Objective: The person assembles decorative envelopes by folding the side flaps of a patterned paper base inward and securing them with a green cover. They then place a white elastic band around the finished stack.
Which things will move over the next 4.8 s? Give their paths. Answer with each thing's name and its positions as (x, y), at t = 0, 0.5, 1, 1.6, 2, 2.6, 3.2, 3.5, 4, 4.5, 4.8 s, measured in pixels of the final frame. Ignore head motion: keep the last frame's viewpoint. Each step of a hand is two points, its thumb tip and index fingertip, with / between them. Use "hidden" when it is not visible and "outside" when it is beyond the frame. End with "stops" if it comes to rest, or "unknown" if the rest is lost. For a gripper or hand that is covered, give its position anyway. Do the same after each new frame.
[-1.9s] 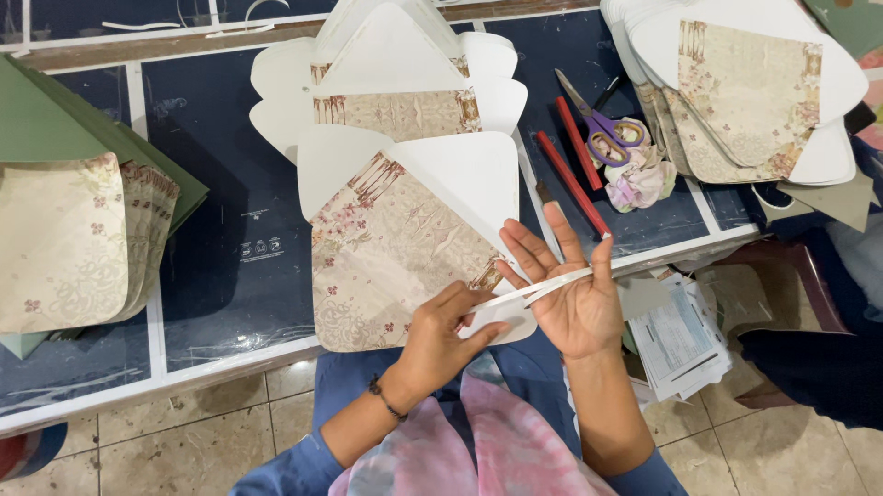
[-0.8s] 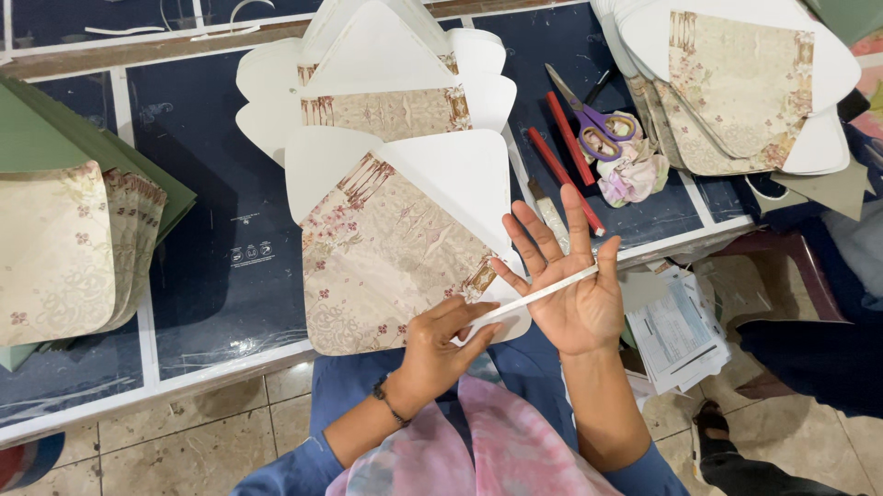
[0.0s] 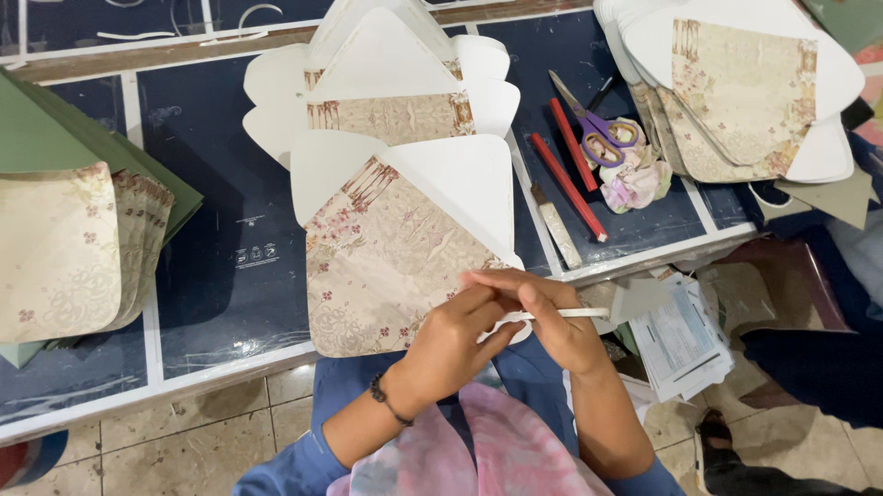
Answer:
white tape roll: (571, 313) (563, 325) (579, 310) (638, 276) (562, 297) (528, 322) (554, 335) (530, 305) (512, 288) (513, 286) (523, 302)
floral-lined unfolded envelope: (407, 244) (407, 244) (407, 244) (399, 244) (388, 267) (371, 226) (389, 195) (439, 192) stops
left hand: (519, 319)/(519, 312) (472, 324)/(480, 314) (420, 303)/(428, 302) (315, 306)/(300, 290) (289, 211)/(289, 188) (438, 335)/(426, 315) (369, 288)/(355, 266) (375, 260)/(362, 245) (376, 289)/(381, 288) (406, 297)/(403, 305) (409, 301)/(406, 309)
right hand: (523, 286)/(475, 278) (492, 303)/(484, 317) (503, 303)/(498, 307) (582, 240)/(580, 234) (505, 275)/(510, 253) (474, 295)/(499, 273) (489, 302)/(494, 297) (459, 297)/(462, 302) (448, 282)/(450, 295) (448, 280)/(447, 289) (468, 277)/(453, 264)

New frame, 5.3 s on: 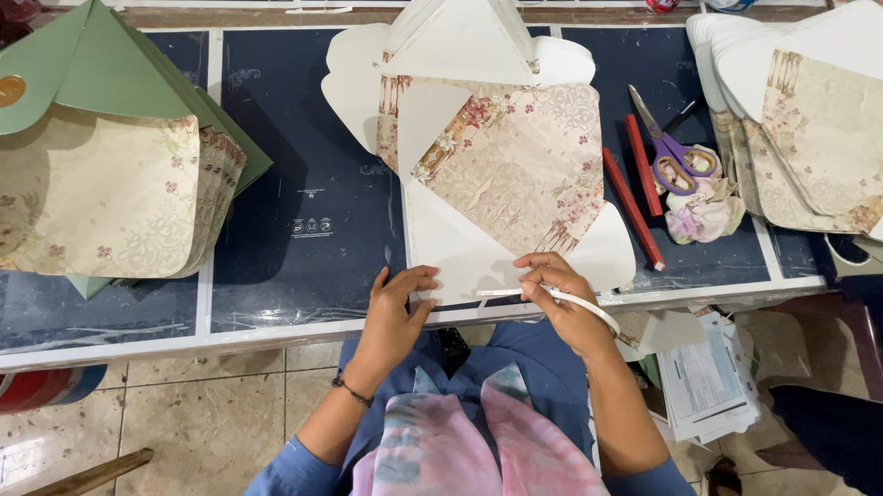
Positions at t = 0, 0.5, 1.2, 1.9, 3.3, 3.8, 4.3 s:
white tape roll: (584, 309) (557, 306) (553, 307) (612, 297) (613, 317) (619, 322) (609, 344)
left hand: (433, 301)/(438, 294) (424, 337)/(435, 307) (435, 338)/(449, 303) (426, 332)/(448, 303) (527, 290)/(517, 288) (526, 289)/(516, 287) (529, 294)/(533, 278)
right hand: (521, 281)/(521, 300) (499, 289)/(498, 303) (491, 290)/(492, 302) (550, 274)/(563, 288) (565, 270)/(557, 280) (615, 300)/(599, 323) (650, 329)/(596, 256)

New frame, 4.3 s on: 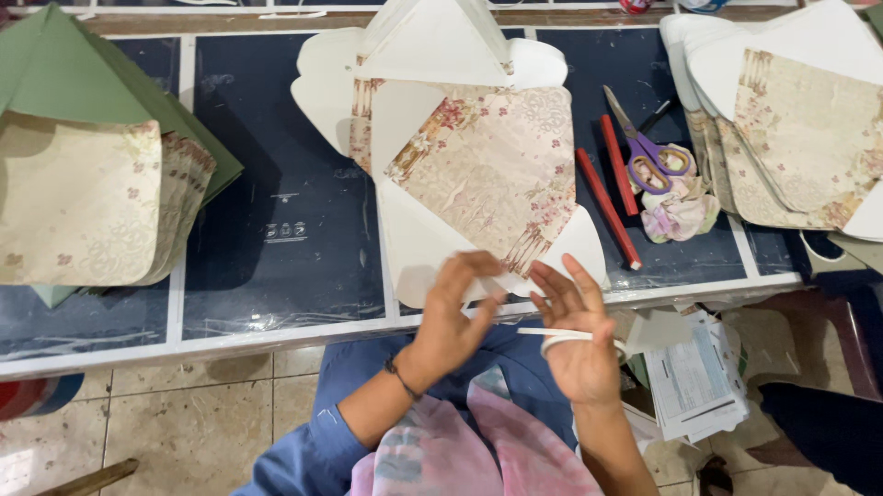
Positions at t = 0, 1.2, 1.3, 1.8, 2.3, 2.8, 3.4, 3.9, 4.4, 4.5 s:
white tape roll: (579, 343) outside outside (1, 315) stops
floral-lined unfolded envelope: (479, 193) (488, 190) (488, 190) (522, 155) (417, 165) (431, 131) (434, 126) stops
left hand: (499, 295)/(502, 278) outside outside (131, 315)/(140, 301) (349, 229)/(345, 224) (324, 143)/(329, 144) (331, 146)/(332, 151) (381, 91)/(370, 63) (459, 96)/(447, 55) (459, 92)/(446, 52)
right hand: (616, 327)/(568, 256) (582, 236)/(596, 216) (577, 229)/(593, 212) (590, 237)/(606, 229) (504, 268)/(506, 268) (555, 152)/(556, 156) (562, 134)/(560, 135) (551, 129)/(561, 135) (552, 127)/(554, 130) (552, 126)/(555, 129)

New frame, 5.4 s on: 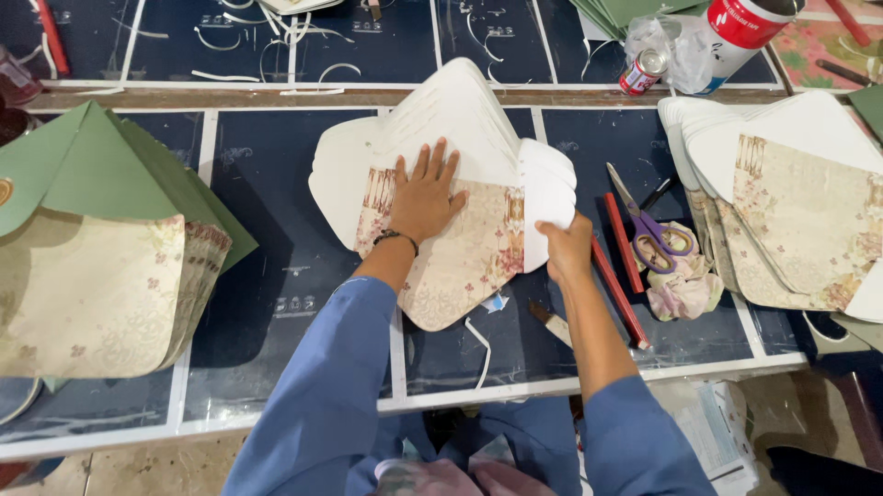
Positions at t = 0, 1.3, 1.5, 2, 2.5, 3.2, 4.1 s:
floral-lined unfolded envelope: (444, 220) (434, 319) (435, 316) (434, 317) (436, 321) (436, 341) (429, 359)
stack of unfolded envelopes: (444, 190) (404, 326) (397, 316) (391, 277) (383, 273) (374, 302) (380, 328)
long red stick: (618, 292) (613, 268) hidden hidden hidden hidden (611, 272)
craft knife with white handle: (552, 322) (602, 289) stops
left hand: (467, 194)/(457, 154) (470, 286)/(461, 237) (470, 287)/(463, 237) (466, 288)/(461, 237) (465, 302)/(459, 251) (463, 319)/(457, 265) (463, 337)/(456, 282)
right hand: (528, 225)/(543, 207) (603, 283)/(612, 272) (534, 212)/(550, 185) (458, 170)/(470, 180) (463, 183)/(494, 194) (453, 196)/(462, 193) (486, 218)/(481, 206)

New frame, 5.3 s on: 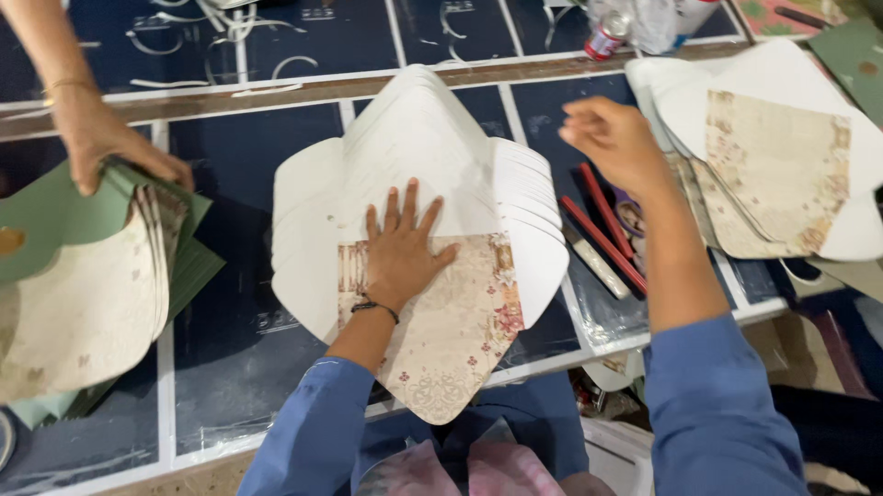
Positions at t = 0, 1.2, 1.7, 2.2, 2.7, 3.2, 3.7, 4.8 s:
floral-lined unfolded envelope: (425, 278) (425, 280) (425, 280) (428, 287) (427, 301) (427, 309) (428, 324) (428, 340)
stack of unfolded envelopes: (421, 231) (422, 234) (422, 235) (422, 243) (421, 248) (420, 249) (423, 257) (423, 265)
long red stick: (602, 244) (552, 188) (478, 179) (480, 168) (479, 177) (482, 176) (482, 222) (465, 251)
left hand: (458, 245)/(441, 197) (459, 248)/(435, 196) (461, 250)/(434, 197) (462, 255)/(435, 202) (461, 271)/(436, 216) (463, 281)/(437, 225) (463, 294)/(437, 236) (464, 315)/(437, 253)
right hand: (563, 136)/(565, 113) (552, 202)/(542, 163) (472, 191)/(467, 163) (478, 171)/(470, 156) (476, 180)/(469, 163) (481, 185)/(472, 156) (480, 239)/(478, 202) (464, 271)/(449, 234)

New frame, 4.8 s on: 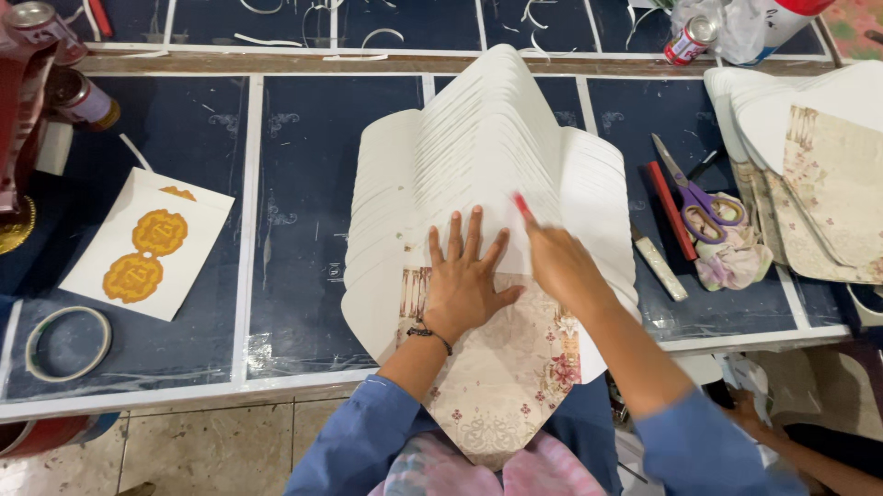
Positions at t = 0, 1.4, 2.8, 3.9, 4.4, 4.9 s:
floral-lined unfolded envelope: (486, 314) (496, 331) (482, 339) stops
long red stick: (538, 231) (469, 256) (661, 269) (666, 257) stops
left hand: (525, 294)/(504, 233) (524, 297)/(505, 246) (528, 313)/(505, 254) (528, 308)/(500, 250) (525, 299)/(499, 244) (525, 299)/(500, 243)
right hand: (534, 250)/(521, 214) (475, 271)/(476, 231) (651, 280)/(661, 243) (532, 255)/(542, 251) (533, 247)/(539, 247) (535, 235)/(546, 229)

